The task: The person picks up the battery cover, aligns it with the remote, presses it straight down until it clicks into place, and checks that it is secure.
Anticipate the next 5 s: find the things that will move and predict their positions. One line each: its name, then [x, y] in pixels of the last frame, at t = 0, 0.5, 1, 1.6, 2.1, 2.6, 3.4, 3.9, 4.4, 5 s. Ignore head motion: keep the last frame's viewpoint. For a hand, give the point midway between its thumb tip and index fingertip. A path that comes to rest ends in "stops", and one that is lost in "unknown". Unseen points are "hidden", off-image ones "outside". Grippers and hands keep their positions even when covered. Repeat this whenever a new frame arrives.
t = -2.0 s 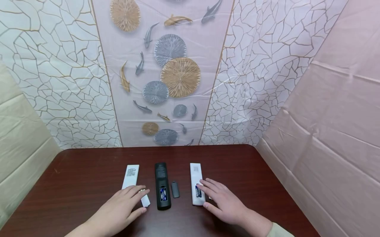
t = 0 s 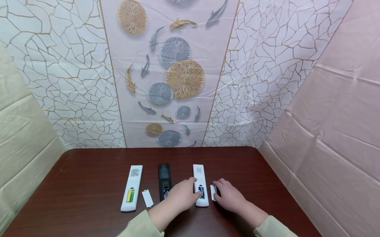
left hand: [202, 185] [207, 183] [208, 184] [206, 178] [208, 180] [204, 174] [204, 176] [202, 173] [200, 171] [198, 170]
right hand: [217, 187] [218, 187] [218, 187] [218, 188] [217, 188] [218, 189] [218, 188] [218, 186] [217, 183] [217, 179]

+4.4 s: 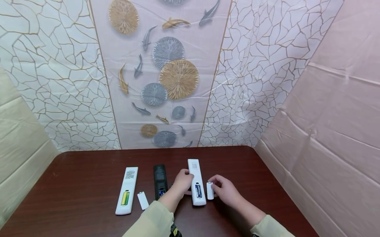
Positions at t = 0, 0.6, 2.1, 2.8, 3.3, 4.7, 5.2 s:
white battery cover: [210, 191] [209, 187] [200, 190] stops
right hand: [213, 183] [213, 179] [204, 180] [203, 181] [204, 180] [205, 173] [204, 174]

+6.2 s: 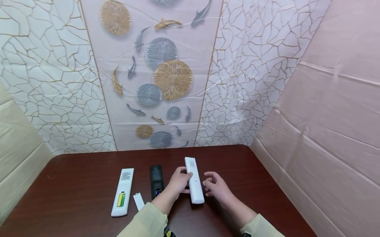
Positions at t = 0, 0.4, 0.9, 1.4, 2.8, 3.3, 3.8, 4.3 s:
left hand: [193, 169] [193, 171] [193, 172] [192, 173] [191, 174] [182, 173] [171, 175] [164, 176]
right hand: [208, 177] [211, 180] [211, 181] [211, 182] [208, 181] [195, 182] [188, 184] [183, 186]

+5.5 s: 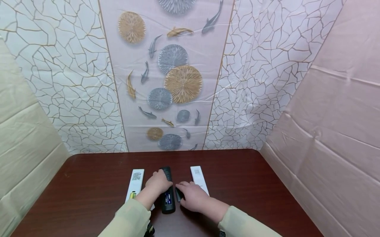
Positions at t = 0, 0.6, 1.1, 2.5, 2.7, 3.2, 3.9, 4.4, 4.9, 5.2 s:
black remote control: [167, 190] [168, 190] [169, 189] [168, 188] [170, 186] [174, 183] stops
black battery cover: [179, 195] [179, 195] [180, 194] [181, 193] [182, 192] [187, 189] [182, 189] [178, 190] stops
left hand: [170, 177] [170, 175] [169, 174] [167, 170] [168, 168] [173, 165] stops
right hand: [182, 191] [182, 192] [183, 191] [184, 182] [186, 181] [190, 179] [186, 178] [181, 180] stops

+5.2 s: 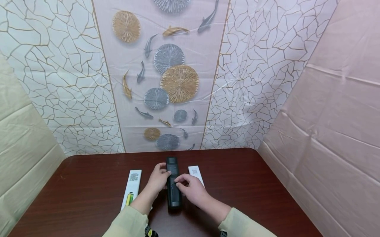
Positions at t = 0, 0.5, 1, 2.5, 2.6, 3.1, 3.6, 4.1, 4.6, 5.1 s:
right hand: [179, 181] [179, 182] [179, 182] [183, 174] [182, 173] [182, 173] [183, 175] [191, 179] [196, 184] [199, 184]

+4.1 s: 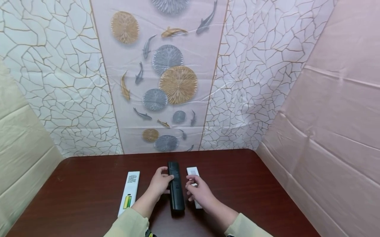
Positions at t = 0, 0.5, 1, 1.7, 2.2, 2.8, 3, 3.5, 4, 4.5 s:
left hand: [174, 170] [174, 171] [174, 173] [174, 175] [172, 175] [162, 176] [157, 177] [151, 179] [141, 180] [135, 184]
right hand: [190, 180] [195, 185] [197, 186] [197, 186] [196, 186] [185, 184] [178, 184] [171, 187] [159, 195] [151, 199]

